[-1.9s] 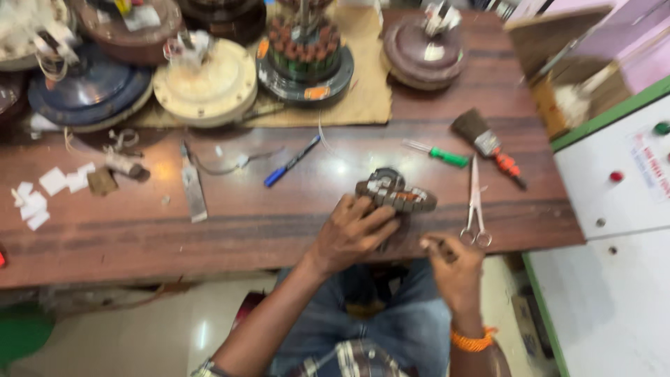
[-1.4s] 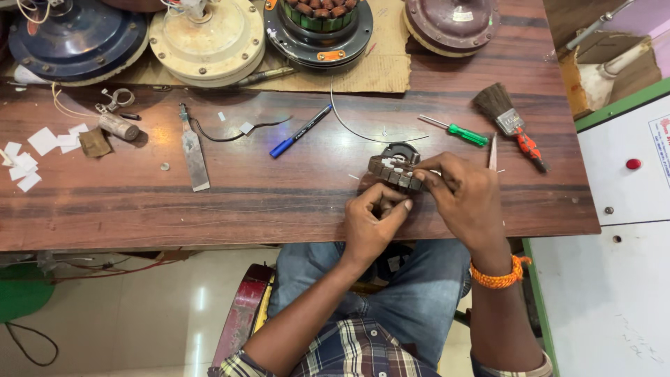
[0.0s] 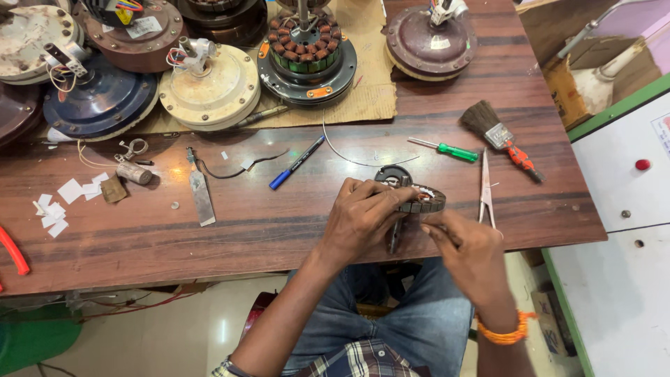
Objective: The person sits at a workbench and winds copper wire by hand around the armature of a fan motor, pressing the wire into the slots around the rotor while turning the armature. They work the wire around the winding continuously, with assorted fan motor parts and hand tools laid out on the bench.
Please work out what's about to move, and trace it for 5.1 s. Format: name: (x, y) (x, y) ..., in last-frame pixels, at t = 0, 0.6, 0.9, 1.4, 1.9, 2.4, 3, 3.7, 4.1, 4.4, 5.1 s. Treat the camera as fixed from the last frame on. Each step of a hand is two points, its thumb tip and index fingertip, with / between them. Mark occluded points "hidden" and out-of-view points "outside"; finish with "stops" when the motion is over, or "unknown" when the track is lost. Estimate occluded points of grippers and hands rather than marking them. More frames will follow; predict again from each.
thin copper wire: (423, 224) (416, 218) (411, 217) (407, 232) (415, 209) (410, 179) (454, 185) (401, 222) (413, 246) (423, 221) (429, 177)
left hand: (402, 216)/(414, 189) (406, 214)/(414, 190) (403, 215)/(418, 186) (387, 233)/(404, 218) (398, 224)/(387, 217) (401, 217)/(391, 216) (411, 213)/(426, 188) (393, 211)/(414, 181) (385, 232)/(400, 217) (403, 223)/(397, 218) (406, 206)/(402, 211)
right hand: (426, 226)/(431, 219) (426, 227)/(421, 217) (427, 228)/(419, 218) (419, 247)/(415, 234) (419, 209)/(426, 206) (413, 178)/(416, 176) (460, 185)/(460, 184) (405, 223)/(405, 220) (417, 246)/(421, 237) (427, 223)/(433, 218) (430, 176)/(433, 175)

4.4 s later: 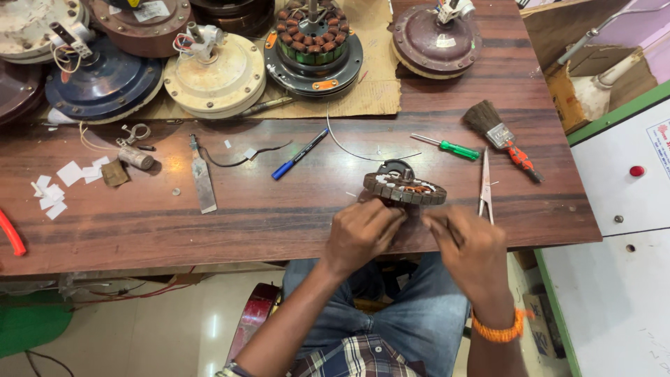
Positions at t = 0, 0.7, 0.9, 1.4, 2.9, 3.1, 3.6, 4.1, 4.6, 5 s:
thin copper wire: (423, 217) (429, 175) (440, 180) (439, 210) (403, 229) (424, 239) (411, 185) (427, 167) (438, 203) (421, 223)
left hand: (402, 219)/(396, 214) (405, 202)/(401, 208) (404, 207)/(394, 206) (401, 212)/(415, 171) (389, 222)/(400, 209) (391, 218)/(394, 208) (399, 213)/(390, 209) (407, 211)/(393, 211) (401, 211)/(414, 179) (403, 213)/(415, 187)
right hand: (427, 219)/(433, 214) (430, 174)/(433, 173) (441, 178)/(443, 178) (446, 211)/(445, 208) (410, 235)/(410, 227) (426, 241)/(428, 232) (415, 184)/(419, 177) (427, 165)/(433, 161) (447, 206)/(446, 202) (425, 223)/(429, 216)

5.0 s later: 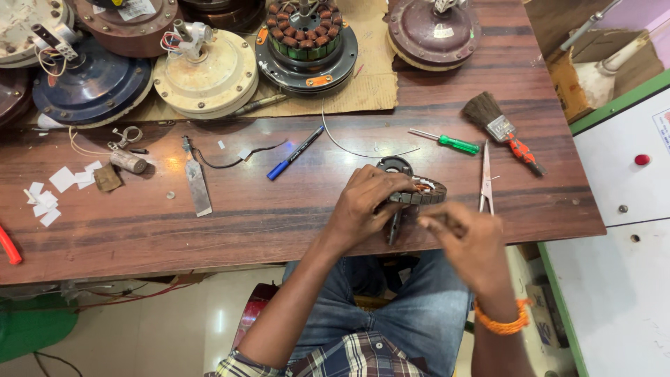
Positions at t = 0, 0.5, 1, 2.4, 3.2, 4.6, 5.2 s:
fan motor armature: (415, 191) (416, 189) (411, 187) (415, 210) (385, 192) (401, 191) (414, 193)
thin copper wire: (421, 220) (401, 224) (399, 228) hidden (378, 233) (405, 174) (459, 191)
left hand: (403, 210)/(414, 183) (395, 201)/(412, 177) (398, 205)/(406, 179) (410, 234)/(420, 209) (356, 235)/(381, 219) (402, 216)/(399, 218) (402, 215)/(411, 186)
right hand: (426, 220)/(429, 212) (413, 227)/(407, 218) (406, 229)/(404, 225) (393, 246)/(393, 238) (387, 238)/(385, 232) (413, 173)/(411, 168) (466, 193)/(463, 194)

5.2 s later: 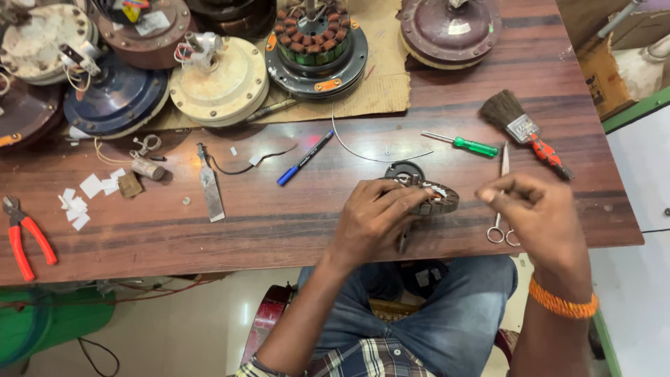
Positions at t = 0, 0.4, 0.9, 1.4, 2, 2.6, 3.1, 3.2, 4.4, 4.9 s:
fan motor armature: (427, 198) (423, 198) (417, 193) (415, 194) (412, 192) (417, 190) (406, 189) (413, 191) (417, 195) (419, 196)
thin copper wire: (477, 195) (419, 245) (408, 239) (434, 227) (416, 181) (451, 181) (438, 178) (436, 173) (404, 227) (428, 245)
left hand: (415, 221)/(424, 191) (405, 216)/(418, 193) (408, 239)/(422, 219) (415, 231)/(410, 223) (415, 220)/(414, 220) (414, 206)/(408, 208) (402, 209)/(388, 206) (403, 212)/(397, 198) (390, 209)/(414, 181) (392, 233)/(406, 216)
right hand: (485, 198)/(482, 198) (425, 247)/(427, 240) (415, 240)/(415, 232) (438, 227)/(443, 222) (421, 179)/(423, 178) (454, 181)/(454, 181) (440, 177)/(441, 178) (437, 173)/(439, 176) (411, 228)/(413, 224) (432, 244)/(437, 237)

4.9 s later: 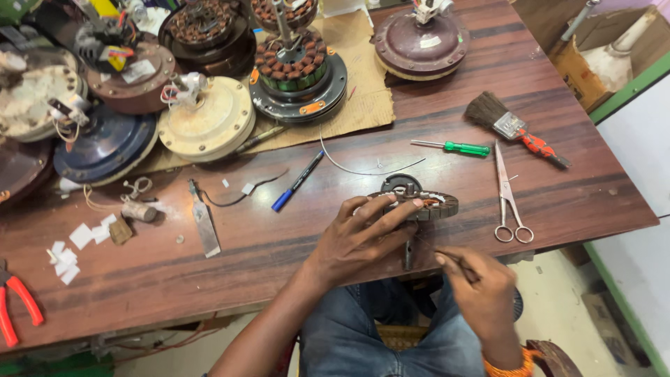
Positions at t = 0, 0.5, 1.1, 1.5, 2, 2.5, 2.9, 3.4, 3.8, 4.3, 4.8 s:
fan motor armature: (419, 206) (403, 202) (415, 204) (424, 207) (423, 207) (412, 204) (402, 203) (410, 202) (426, 207) (427, 206) (414, 204)
thin copper wire: (437, 257) (417, 198) (445, 181) (457, 203) (431, 242) (426, 259) (416, 212) (409, 181) (450, 182) (429, 247) (435, 259)
left hand: (397, 248)/(409, 228) (417, 230)/(413, 227) (415, 222)/(408, 217) (416, 226)/(427, 198) (415, 226)/(426, 196) (403, 245)/(410, 235) (415, 232)/(408, 230) (409, 220)/(405, 227) (418, 229)/(418, 202) (415, 222)/(420, 199) (413, 239)/(414, 230)
right hand: (441, 255)/(445, 247) (422, 199)/(426, 192) (445, 184)/(445, 183) (462, 203)/(460, 205) (435, 242)/(440, 234) (431, 261)/(434, 252) (420, 210)/(428, 205) (414, 181)/(420, 177) (455, 182)/(459, 184) (434, 247)/(441, 241) (439, 261)/(442, 252)

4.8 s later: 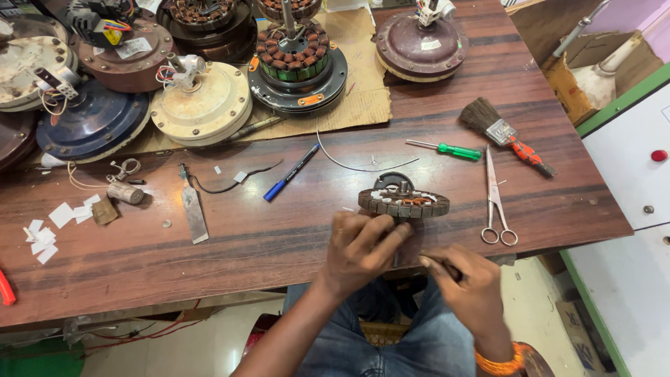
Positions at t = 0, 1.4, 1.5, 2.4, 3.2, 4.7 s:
fan motor armature: (404, 203) (408, 201) (407, 202) (422, 205) (412, 201) (420, 201)
thin copper wire: (422, 259) (413, 181) (411, 180) (439, 226) (439, 268) (440, 181)
left hand: (401, 238)/(403, 228) (410, 227)/(407, 235) (408, 226)/(405, 235) (412, 220)/(423, 198) (399, 242)/(406, 228) (419, 219)/(415, 200)
right hand: (425, 260)/(428, 251) (411, 184)/(416, 186) (410, 180)/(418, 183) (444, 229)/(447, 221) (441, 267)/(449, 261) (445, 178)/(449, 178)

